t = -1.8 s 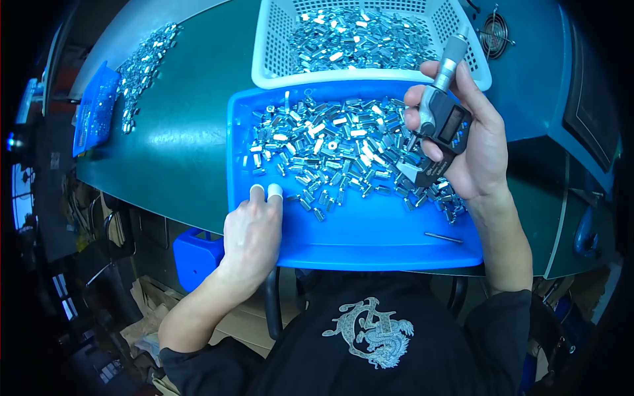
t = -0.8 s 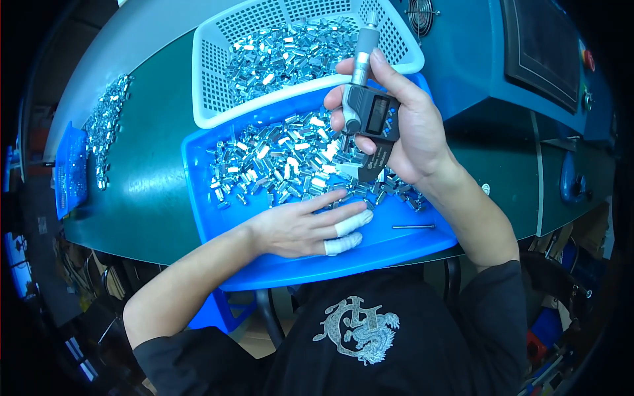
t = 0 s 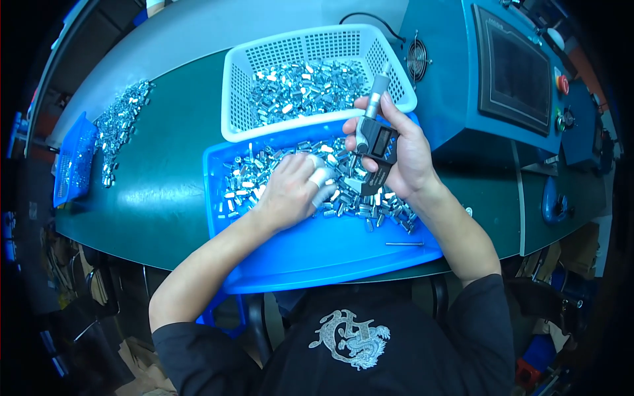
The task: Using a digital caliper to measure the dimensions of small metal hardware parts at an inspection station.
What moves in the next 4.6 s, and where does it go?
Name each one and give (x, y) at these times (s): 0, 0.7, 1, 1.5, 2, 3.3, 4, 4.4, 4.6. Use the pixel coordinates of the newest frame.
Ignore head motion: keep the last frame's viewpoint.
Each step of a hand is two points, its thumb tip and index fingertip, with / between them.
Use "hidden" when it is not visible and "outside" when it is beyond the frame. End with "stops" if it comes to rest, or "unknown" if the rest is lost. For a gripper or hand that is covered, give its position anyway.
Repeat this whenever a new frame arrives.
digital micrometer: (374, 140) (351, 103) (353, 117) (355, 120) (356, 120) (354, 120) (357, 123) stops
small silver metal part: hidden hidden (316, 145) (323, 152) (326, 154) (325, 156) hidden hidden hidden
left hand: (332, 190)/(329, 176) (311, 131)/(317, 119) (317, 149)/(319, 132) (320, 157)/(322, 144) (322, 159)/(324, 144) (319, 163)/(322, 146) (307, 171)/(301, 155) (321, 169)/(316, 157) (323, 160)/(321, 147)
right hand: (390, 94)/(358, 103) (365, 56)/(334, 70) (374, 67)/(334, 82) (374, 73)/(333, 83) (372, 72)/(338, 86) (369, 73)/(338, 89) unknown

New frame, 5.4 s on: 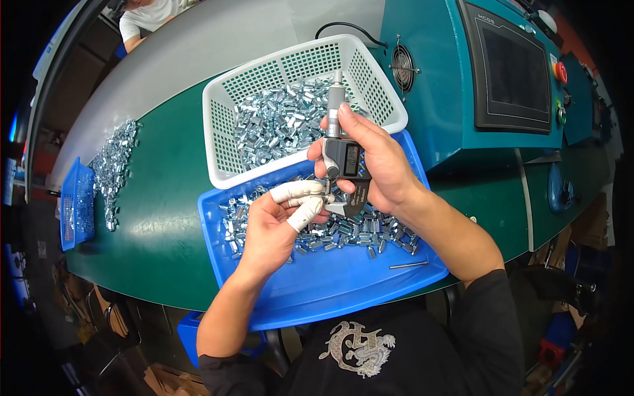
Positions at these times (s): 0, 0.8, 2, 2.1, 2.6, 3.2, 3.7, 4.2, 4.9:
small silver metal part: hidden hidden hidden hidden hidden hidden (310, 197) (324, 199) (324, 200)
left hand: (317, 202)/(321, 186) (316, 202)/(321, 186) (316, 205)/(317, 188) (315, 204)/(316, 188) (313, 207)/(302, 188) (318, 227)/(321, 207) (315, 205)/(312, 191) (322, 210)/(323, 189) (319, 207)/(322, 189)

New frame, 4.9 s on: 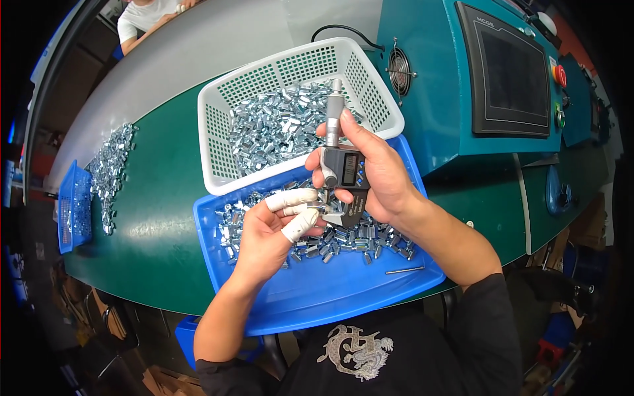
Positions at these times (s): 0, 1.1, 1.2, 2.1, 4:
left hand: (313, 213)/(316, 195) (287, 221)/(280, 207) (290, 220)/(283, 207) (315, 213)/(320, 197) (291, 237)/(285, 222)

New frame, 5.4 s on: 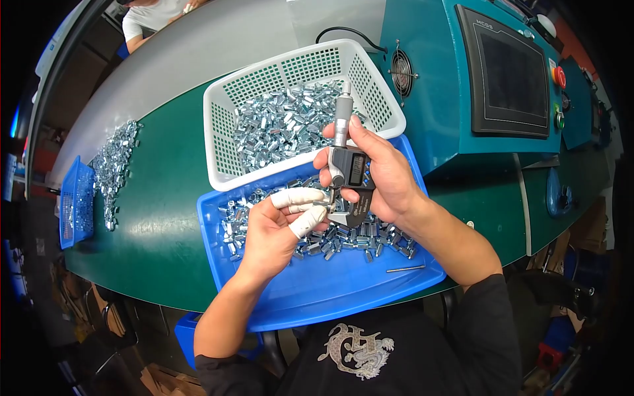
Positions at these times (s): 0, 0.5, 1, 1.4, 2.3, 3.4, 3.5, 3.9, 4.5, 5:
small silver metal part: hidden hidden hidden hidden (324, 203) (315, 197) (314, 194) (332, 209) stops
left hand: (320, 211)/(321, 193) (319, 212)/(320, 195) (301, 198)/(294, 178) (307, 226)/(305, 214) (321, 210)/(324, 193) (308, 203)/(308, 187) (307, 201)/(309, 186) (322, 217)/(324, 197) (323, 220)/(325, 201) (322, 222)/(324, 202)

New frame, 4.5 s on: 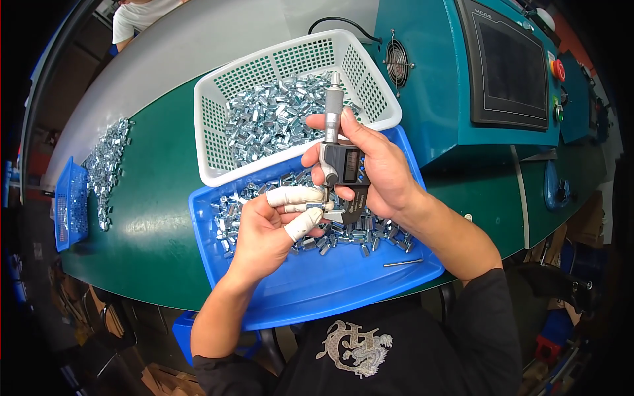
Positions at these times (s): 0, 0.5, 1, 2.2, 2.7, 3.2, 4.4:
small silver metal part: hidden hidden hidden hidden (300, 186) (303, 188) (321, 205)
left hand: (316, 214)/(319, 195) (316, 217)/(317, 196) (316, 216)/(318, 196) (318, 226)/(311, 208) (301, 197)/(299, 179) (300, 196)/(305, 176) (315, 207)/(320, 191)

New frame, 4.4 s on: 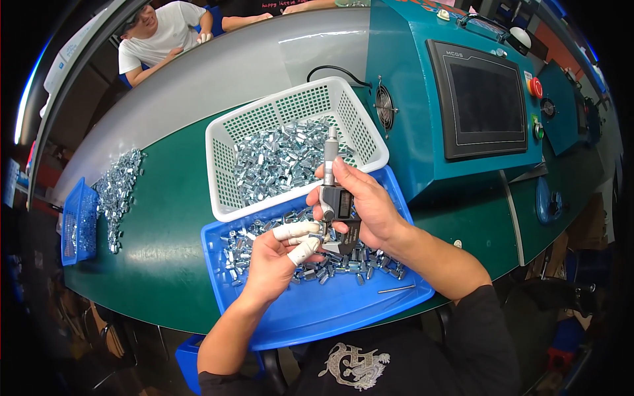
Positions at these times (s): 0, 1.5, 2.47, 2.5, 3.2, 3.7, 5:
small silver metal part: hidden hidden hidden hidden (312, 232) (324, 241) (327, 242)
left hand: (315, 241)/(319, 227) (277, 205)/(268, 187) (308, 246)/(302, 240) (308, 247)/(302, 240) (303, 233)/(314, 225) (314, 241)/(321, 231) (317, 245)/(322, 233)

